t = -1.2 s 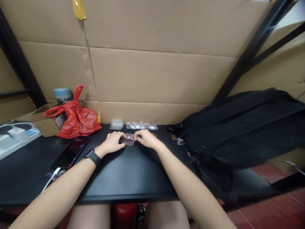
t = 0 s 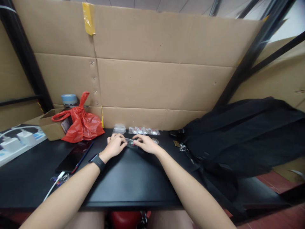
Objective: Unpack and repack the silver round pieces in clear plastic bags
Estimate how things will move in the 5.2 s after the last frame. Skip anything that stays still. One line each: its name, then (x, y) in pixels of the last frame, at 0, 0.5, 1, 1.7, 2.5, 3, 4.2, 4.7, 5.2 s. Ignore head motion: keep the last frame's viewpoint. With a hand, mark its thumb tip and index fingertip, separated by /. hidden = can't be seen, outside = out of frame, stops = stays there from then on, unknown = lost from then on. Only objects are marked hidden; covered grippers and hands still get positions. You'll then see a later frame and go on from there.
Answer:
clear plastic bag: (131, 143) (132, 141) (153, 128) (152, 130) hidden hidden hidden hidden hidden
pair of silver discs with red stems: (131, 143) (132, 141) (153, 128) hidden hidden hidden hidden hidden hidden
silver round disc: hidden hidden (154, 141) (154, 138) (136, 138) (131, 138) (131, 141) (137, 145) (137, 146)
small red stem: hidden hidden hidden hidden (126, 141) (127, 138) (132, 140) (138, 142) (137, 143)
small red stem: hidden hidden hidden hidden hidden hidden hidden (121, 146) (128, 146)
left hand: (127, 144)/(126, 145) (127, 142)/(127, 145) (116, 135)/(117, 136) (116, 145)/(115, 145) (128, 142)/(127, 141) (128, 139)/(129, 140) (133, 146)/(133, 140) (120, 147)/(120, 147) (126, 146)/(125, 147)
right hand: (134, 145)/(132, 140) (134, 144)/(135, 136) (154, 129)/(156, 124) (151, 144)/(151, 140) (133, 144)/(132, 135) (128, 145)/(129, 133) (134, 141)/(134, 144) (140, 143)/(140, 141) (152, 145)/(152, 140)

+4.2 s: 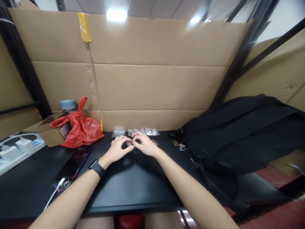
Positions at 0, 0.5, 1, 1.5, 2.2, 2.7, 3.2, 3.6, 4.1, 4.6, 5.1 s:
silver round disc: (131, 143) (137, 147) (137, 148) (137, 148) (137, 148) (137, 148) (136, 147) (137, 149) (133, 146) (131, 143) (131, 143)
silver round disc: (155, 143) (154, 143) (153, 143) (133, 139) (130, 139) (129, 142) (127, 146) (127, 144) (129, 145) stops
small red stem: (132, 142) (138, 144) (137, 145) hidden hidden hidden (137, 145) (138, 146) (136, 145) hidden hidden
small red stem: hidden (121, 148) (128, 149) (129, 142) (129, 139) (127, 142) (126, 145) (125, 144) (127, 145) stops
left hand: (133, 148)/(133, 142) (120, 150)/(120, 150) (126, 148)/(125, 149) (129, 142)/(129, 144) (129, 140)/(129, 142) (131, 143)/(131, 140) (127, 144)/(127, 146) (126, 143)/(127, 145) (127, 144)/(127, 145) (130, 142)/(129, 143) (126, 140)/(127, 143)
right hand: (134, 143)/(134, 146) (140, 144)/(140, 143) (153, 146)/(152, 141) (133, 145)/(132, 136) (130, 139)/(131, 142) (131, 140)/(133, 145) (137, 147)/(136, 144) (139, 149)/(139, 148) (135, 145)/(134, 146) (131, 141)/(131, 138) (131, 148)/(129, 140)

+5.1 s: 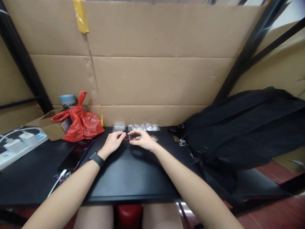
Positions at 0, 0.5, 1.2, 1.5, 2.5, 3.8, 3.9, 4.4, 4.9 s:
silver round disc: (130, 137) (133, 137) (142, 129) (142, 130) (138, 142) (135, 141) (135, 141) (133, 139) (133, 137)
silver round disc: (129, 137) (132, 137) (141, 129) (141, 130) (137, 142) (135, 141) (135, 141) (133, 139) (132, 137)
small red stem: (127, 138) (130, 138) (139, 130) hidden hidden hidden hidden hidden hidden
clear plastic bag: hidden hidden (128, 132) (135, 142) (132, 142) (135, 143) (135, 143) (133, 141) (132, 137)
left hand: (125, 134)/(126, 138) (121, 135)/(122, 134) (125, 139)/(128, 133) (132, 149)/(131, 150) (136, 161)/(140, 151) (132, 151)/(132, 145) (132, 150)/(132, 143) (128, 146)/(130, 139) (127, 140)/(126, 143)
right hand: (130, 143)/(128, 135) (135, 142)/(131, 133) (142, 133)/(139, 126) (142, 135)/(138, 128) (141, 150)/(135, 140) (139, 142)/(135, 135) (139, 142)/(136, 134) (140, 137)/(137, 136) (138, 140)/(139, 142)

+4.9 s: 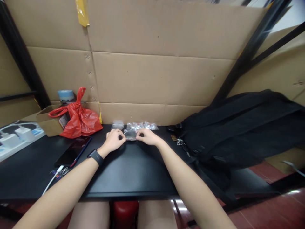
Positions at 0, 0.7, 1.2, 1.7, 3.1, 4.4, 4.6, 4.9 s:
silver round disc: hidden hidden hidden (149, 137) (150, 130) (124, 131) stops
small red stem: hidden hidden hidden hidden (116, 136) (123, 132) (123, 132) (125, 130)
left hand: (125, 138)/(124, 140) (126, 142)/(128, 135) (124, 137)/(124, 131) (120, 135)/(122, 130) (116, 135)/(116, 138) (126, 132)/(128, 132) stops
right hand: (136, 138)/(137, 140) (133, 140)/(131, 135) (133, 138)/(133, 130) unknown

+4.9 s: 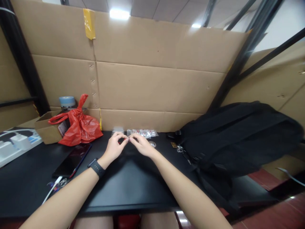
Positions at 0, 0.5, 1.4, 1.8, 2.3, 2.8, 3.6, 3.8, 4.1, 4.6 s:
silver round disc: (129, 138) (136, 148) (134, 152) (134, 152) (134, 152) (134, 152) (134, 152) (134, 152) (133, 151) (130, 143)
silver round disc: (153, 144) (149, 142) (142, 138) (130, 139) (128, 140) (129, 140) (131, 145) (129, 145) (128, 146) (129, 143)
small red stem: (128, 138) (137, 146) (134, 150) (134, 150) (134, 150) (134, 150) (134, 151) (134, 152) (133, 152) (132, 142)
left hand: (128, 140)/(128, 141) (119, 145)/(120, 144) (125, 143)/(126, 142) (126, 140)/(127, 141) (127, 141)/(128, 141) (126, 139)/(127, 140) (130, 146)/(130, 146) (130, 146)/(129, 147) (127, 145)/(127, 146) (128, 144)/(127, 145)
right hand: (129, 139)/(130, 143) (136, 144)/(138, 147) (140, 144)/(139, 138) (128, 147)/(128, 137) (126, 148)/(129, 135) (129, 140)/(131, 144) (129, 143)/(130, 146) (128, 144)/(129, 147) (133, 152)/(132, 148) (130, 143)/(132, 143)

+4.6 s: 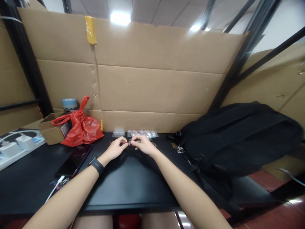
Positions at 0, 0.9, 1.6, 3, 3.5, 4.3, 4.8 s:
silver round disc: (131, 143) (131, 146) (136, 141) (142, 147) (138, 144) (134, 144) (132, 146)
silver round disc: (129, 143) (130, 146) (135, 141) (141, 147) (137, 144) (133, 144) (131, 146)
left hand: (128, 144)/(127, 145) (129, 145)/(129, 146) (117, 141)/(117, 138) (135, 162)/(138, 154) (135, 165)/(139, 156) (130, 151)/(132, 146) (131, 152)/(130, 146)
right hand: (130, 143)/(132, 143) (129, 147)/(128, 142) (134, 144)/(135, 138) (142, 157)/(140, 147) (139, 150)/(135, 142) (139, 149)/(138, 149) (134, 144)/(134, 141)

